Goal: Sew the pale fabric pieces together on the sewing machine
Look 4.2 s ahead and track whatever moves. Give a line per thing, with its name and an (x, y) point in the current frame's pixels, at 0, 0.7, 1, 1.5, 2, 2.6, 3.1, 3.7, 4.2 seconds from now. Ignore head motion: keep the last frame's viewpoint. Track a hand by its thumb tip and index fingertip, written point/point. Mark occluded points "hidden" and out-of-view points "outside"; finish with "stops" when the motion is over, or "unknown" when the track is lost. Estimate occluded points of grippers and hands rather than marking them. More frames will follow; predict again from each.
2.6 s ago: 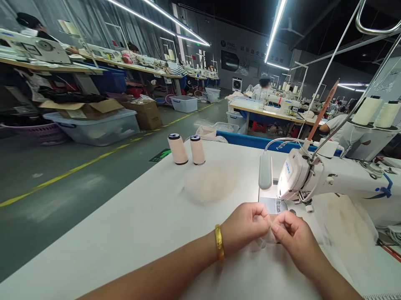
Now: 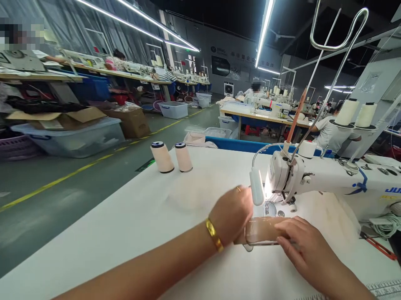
sheer pale fabric piece: (243, 209) (264, 219) (266, 218) (267, 214) (266, 212) stops
right hand: (280, 236)/(274, 237) (279, 226)/(264, 225) (281, 224)/(265, 221) (279, 220)/(269, 209) (277, 222)/(267, 219) (279, 221)/(267, 219) (278, 218)/(268, 216) stops

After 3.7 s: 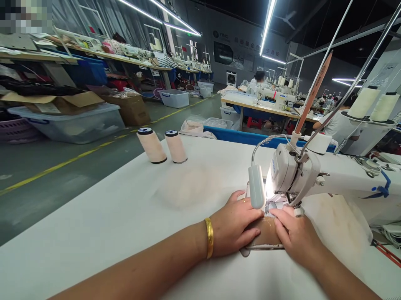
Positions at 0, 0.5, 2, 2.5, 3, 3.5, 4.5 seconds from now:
sheer pale fabric piece: (266, 210) (266, 210) (233, 260) (235, 275) (237, 295) outside outside
red-handled thread snips: (388, 253) (388, 253) (388, 253) (369, 234) (385, 263) outside outside
right hand: (279, 219)/(269, 215) (280, 219)/(270, 213) (223, 268)/(237, 267) (369, 249)/(359, 239) (397, 292)/(383, 281) outside outside

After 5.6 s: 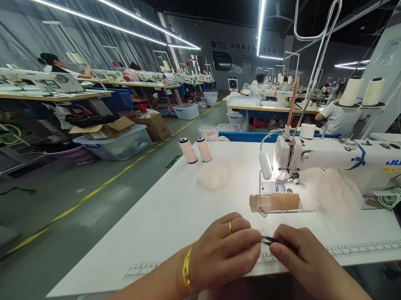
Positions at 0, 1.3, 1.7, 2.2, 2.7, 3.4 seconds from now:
sheer pale fabric piece: (263, 236) (236, 233) (204, 209) (217, 178) (222, 176) (215, 174)
red-handled thread snips: (271, 242) (302, 228) hidden hidden hidden (320, 208)
left hand: (257, 244)/(259, 256) (239, 215)/(234, 212) (200, 187)/(196, 193) (204, 160)/(197, 169) (215, 174)/(215, 167) (282, 213)/(294, 218)
right hand: (267, 244)/(284, 258) (251, 229)/(254, 224) (224, 214)/(234, 209) (230, 152)/(234, 153) (233, 169)/(236, 163) (331, 215)/(320, 204)

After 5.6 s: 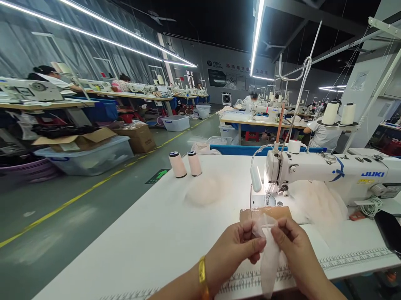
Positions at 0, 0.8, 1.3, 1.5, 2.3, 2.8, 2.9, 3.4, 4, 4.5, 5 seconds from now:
sheer pale fabric piece: (268, 250) (273, 239) (268, 227) (268, 227) (267, 227) (268, 229) (269, 230) (269, 229) (271, 223) (272, 219) (267, 212)
right hand: (272, 226)/(275, 239) (273, 221)/(283, 227) (264, 211)/(268, 215) (266, 211)/(270, 217) (268, 212)/(271, 218) (270, 212)/(271, 217) (270, 211)/(272, 217) (274, 210)/(269, 216) (276, 208)/(268, 209) (277, 208)/(269, 209) (274, 215)/(272, 221)

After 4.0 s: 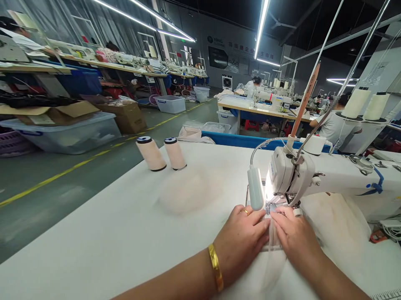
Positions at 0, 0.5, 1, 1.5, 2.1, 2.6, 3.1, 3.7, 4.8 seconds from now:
sheer pale fabric piece: (273, 242) (274, 236) (269, 229) (275, 216) (269, 237) (270, 226) (272, 217) (269, 229) (268, 226)
left hand: (262, 232)/(267, 232) (266, 246)/(267, 230) (254, 233)/(258, 239) (262, 225)/(259, 235) (262, 240)/(260, 254) (267, 224)/(262, 235) (260, 221)/(265, 232) (254, 235)/(263, 244) (258, 225)/(262, 236)
right hand: (280, 221)/(269, 220) (281, 221)/(271, 220) (279, 234)/(276, 243) (285, 218)/(280, 225) (281, 241)/(281, 250) (280, 232)/(274, 234) (281, 221)/(278, 230) (282, 238)/(274, 246) (283, 230)/(270, 234)

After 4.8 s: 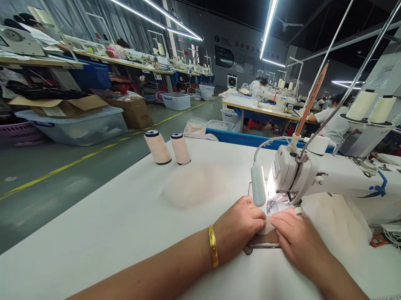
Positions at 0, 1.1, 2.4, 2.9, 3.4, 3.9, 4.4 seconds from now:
sheer pale fabric piece: (268, 223) (265, 217) (271, 225) (272, 218) (276, 213) (275, 213) (269, 229)
left hand: (258, 222)/(262, 233) (266, 236)/(254, 228) (263, 222)/(262, 229) (259, 244)/(262, 236) (264, 217)/(267, 225) (268, 221)/(269, 221) (261, 237)/(265, 252)
right hand: (283, 229)/(270, 231) (279, 228)/(267, 223) (284, 226)/(272, 226) (279, 230)/(278, 241) (273, 221)/(274, 228) (277, 219)/(276, 229) (276, 240)/(281, 251)

